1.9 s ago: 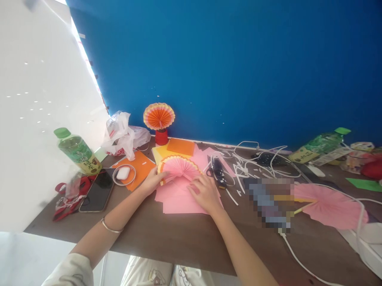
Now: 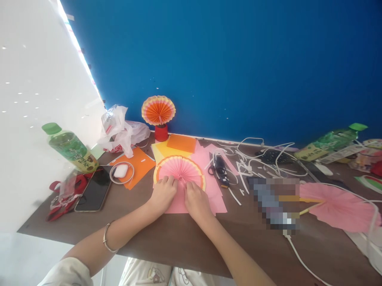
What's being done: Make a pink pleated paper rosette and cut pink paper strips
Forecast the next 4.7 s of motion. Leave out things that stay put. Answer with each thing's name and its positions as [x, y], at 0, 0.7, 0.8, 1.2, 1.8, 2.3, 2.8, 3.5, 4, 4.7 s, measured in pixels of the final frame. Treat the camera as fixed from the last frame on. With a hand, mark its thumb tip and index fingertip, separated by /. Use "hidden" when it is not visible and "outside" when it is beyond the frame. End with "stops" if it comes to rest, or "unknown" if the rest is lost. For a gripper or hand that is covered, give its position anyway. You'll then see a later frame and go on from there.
pink pleated paper rosette with yellow and orange rim: [180, 171] [177, 173] [177, 173] [173, 170] [173, 170] [172, 170] [181, 158] [181, 163] [186, 176] [181, 194]
left hand: [169, 186]/[173, 186] [169, 187]/[178, 184] [168, 186]/[176, 184] [168, 184]/[175, 181] [166, 182]/[172, 182] [162, 182]/[165, 182] [169, 176]/[172, 177] [164, 172]/[172, 171] [166, 171]/[167, 165] [174, 174]/[176, 172]
right hand: [191, 190]/[185, 189] [207, 182]/[203, 183] [211, 183]/[204, 184] [193, 184]/[192, 187] [189, 188]/[189, 194] [185, 189]/[187, 193] [191, 184]/[191, 188] [193, 183]/[195, 178] [206, 173]/[204, 167] [200, 175]/[198, 170]

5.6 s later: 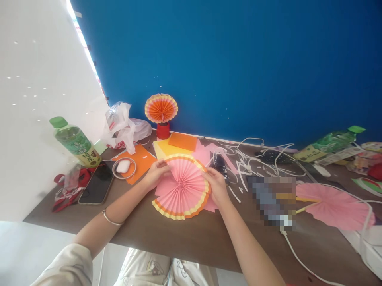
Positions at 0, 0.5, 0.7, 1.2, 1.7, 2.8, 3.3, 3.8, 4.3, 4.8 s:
left hand: [172, 166]/[170, 163] [168, 167]/[169, 164] [167, 166]/[169, 162] [169, 165]/[170, 158] [172, 172]/[174, 164] [170, 168]/[169, 169] [165, 175]/[171, 174] [170, 189]/[167, 188] [169, 193]/[168, 194] [171, 189]/[170, 188]
right hand: [201, 172]/[202, 170] [196, 175]/[196, 173] [198, 174]/[199, 172] [203, 172]/[203, 170] [206, 171]/[207, 169] [184, 186]/[177, 181] stops

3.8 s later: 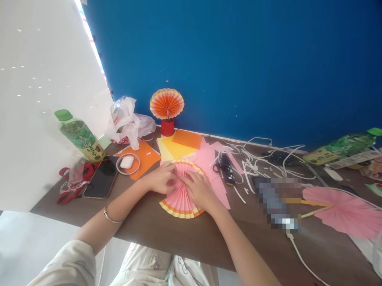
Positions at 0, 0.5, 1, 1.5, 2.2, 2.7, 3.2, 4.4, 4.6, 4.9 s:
pink pleated paper rosette with yellow and orange rim: [183, 188] [183, 187] [183, 186] [183, 186] [184, 185] [184, 169] [167, 160] [177, 155] [179, 156] [180, 163]
left hand: [174, 187]/[171, 186] [173, 191]/[172, 192] [175, 187]/[174, 185] [170, 181]/[169, 184] [174, 179]/[173, 181] [175, 172]/[175, 169] [164, 163]/[165, 164] [160, 150]/[160, 152] [161, 151]/[157, 153] [156, 149]/[161, 149]
right hand: [189, 183]/[179, 177] [189, 183]/[180, 178] [189, 183]/[182, 178] [188, 183]/[181, 178] [186, 174]/[181, 178] [181, 164]/[175, 162] [187, 157]/[183, 157] [194, 167]/[199, 159] [195, 167]/[201, 158] [199, 168]/[204, 158]

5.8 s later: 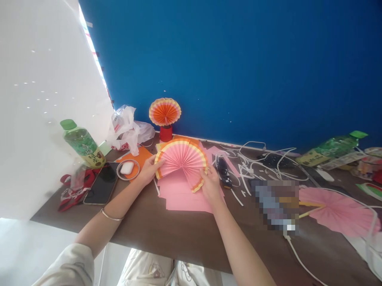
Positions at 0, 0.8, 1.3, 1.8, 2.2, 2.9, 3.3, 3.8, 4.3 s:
pink pleated paper rosette with yellow and orange rim: [181, 162] [181, 155] [182, 153] [183, 155] [183, 155] [169, 147] [160, 152] [160, 154] [157, 150]
left hand: [165, 161]/[165, 155] [170, 165]/[169, 157] [172, 166]/[172, 157] [172, 167]/[171, 160] [170, 167]/[168, 163] [155, 156]/[154, 153] [148, 155]/[143, 147] [158, 162]/[160, 155] [165, 174]/[172, 176]
right hand: [200, 169]/[203, 163] [194, 171]/[194, 163] [189, 174]/[192, 165] [189, 175]/[192, 165] [190, 174]/[193, 165] [201, 169]/[204, 164] [210, 171]/[210, 167] [198, 175]/[194, 175] unknown

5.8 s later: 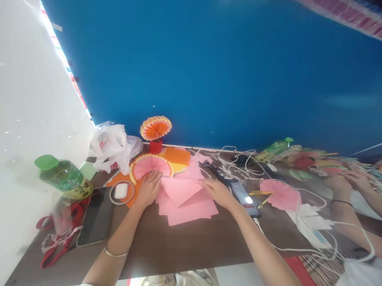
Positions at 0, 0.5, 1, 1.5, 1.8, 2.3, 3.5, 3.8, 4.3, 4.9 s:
flat pink paper sheet: [184, 188] [229, 152] [193, 198] [211, 192] [246, 174] [198, 195] [191, 182] stops
left hand: [159, 182]/[163, 173] [157, 180]/[160, 173] [164, 195]/[175, 184] [184, 187]/[201, 184] [189, 172]/[211, 164] [170, 213]/[184, 212] [181, 202]/[186, 197] [182, 206]/[187, 200] stops
right hand: [203, 183]/[197, 181] [285, 149]/[280, 149] [227, 227]/[211, 219] [237, 203]/[223, 193] [259, 190]/[249, 178] [228, 224]/[220, 222] [201, 200]/[195, 194] [203, 202]/[198, 194] stops

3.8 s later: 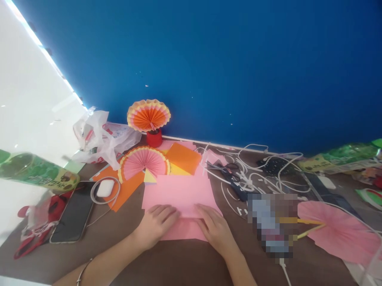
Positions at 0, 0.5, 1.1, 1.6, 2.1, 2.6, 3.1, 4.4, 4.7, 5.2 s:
left hand: [171, 219]/[179, 213] [170, 218]/[178, 213] [170, 217]/[177, 212] [170, 218]/[178, 210] [178, 231]/[182, 210] [178, 232]/[181, 210] [179, 232]/[180, 211] [169, 221]/[178, 211] [169, 220]/[178, 211] [171, 223]/[178, 211]

